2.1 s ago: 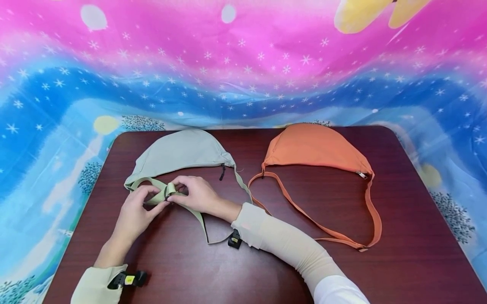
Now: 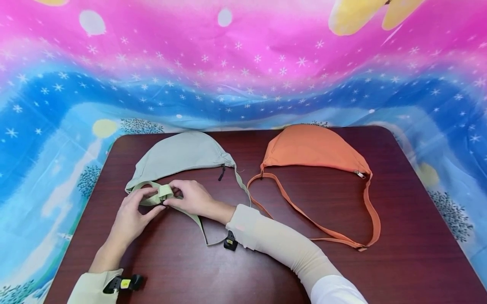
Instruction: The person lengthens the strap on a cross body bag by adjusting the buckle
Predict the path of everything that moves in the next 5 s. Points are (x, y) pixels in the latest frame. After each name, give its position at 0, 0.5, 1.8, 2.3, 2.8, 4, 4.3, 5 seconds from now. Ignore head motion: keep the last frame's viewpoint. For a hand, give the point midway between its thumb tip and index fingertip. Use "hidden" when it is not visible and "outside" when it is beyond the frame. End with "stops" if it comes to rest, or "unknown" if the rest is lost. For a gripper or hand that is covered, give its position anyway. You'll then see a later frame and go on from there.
left hand: (159, 200) (156, 199) (153, 200) (153, 199) (148, 202) (151, 199) stops

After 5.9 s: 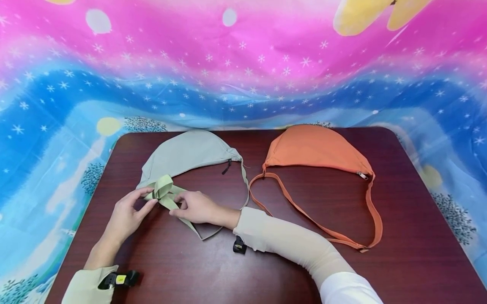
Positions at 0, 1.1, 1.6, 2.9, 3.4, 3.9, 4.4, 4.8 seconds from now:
left hand: (154, 196) (156, 199) (148, 198) (140, 196) (149, 203) (144, 192) (141, 183) (136, 175)
right hand: (174, 210) (200, 210) (208, 214) (230, 216) (229, 225) (227, 230) (231, 240) (239, 260)

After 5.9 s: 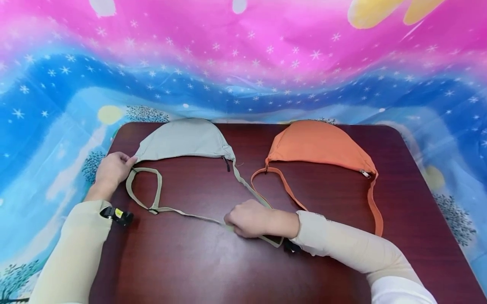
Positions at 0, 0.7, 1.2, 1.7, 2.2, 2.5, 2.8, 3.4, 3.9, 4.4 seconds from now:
left hand: (134, 162) (134, 159) (134, 158) (132, 158) (143, 149) (168, 154) (218, 166) (300, 206) (328, 232) (331, 235)
right hand: (239, 228) (213, 219) (204, 232) (215, 228) (229, 211) (252, 211) (290, 213) (347, 224) (357, 235) (359, 248)

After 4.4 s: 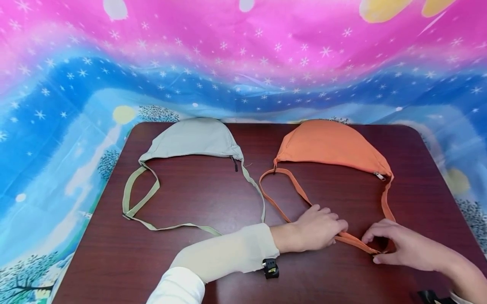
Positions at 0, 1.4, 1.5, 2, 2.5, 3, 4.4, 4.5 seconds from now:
left hand: (341, 239) (351, 213) (351, 210) (345, 199) (343, 197) (345, 195) (351, 193) (351, 193)
right hand: (371, 253) (361, 205) (358, 201) (352, 198) (352, 197) (356, 193) stops

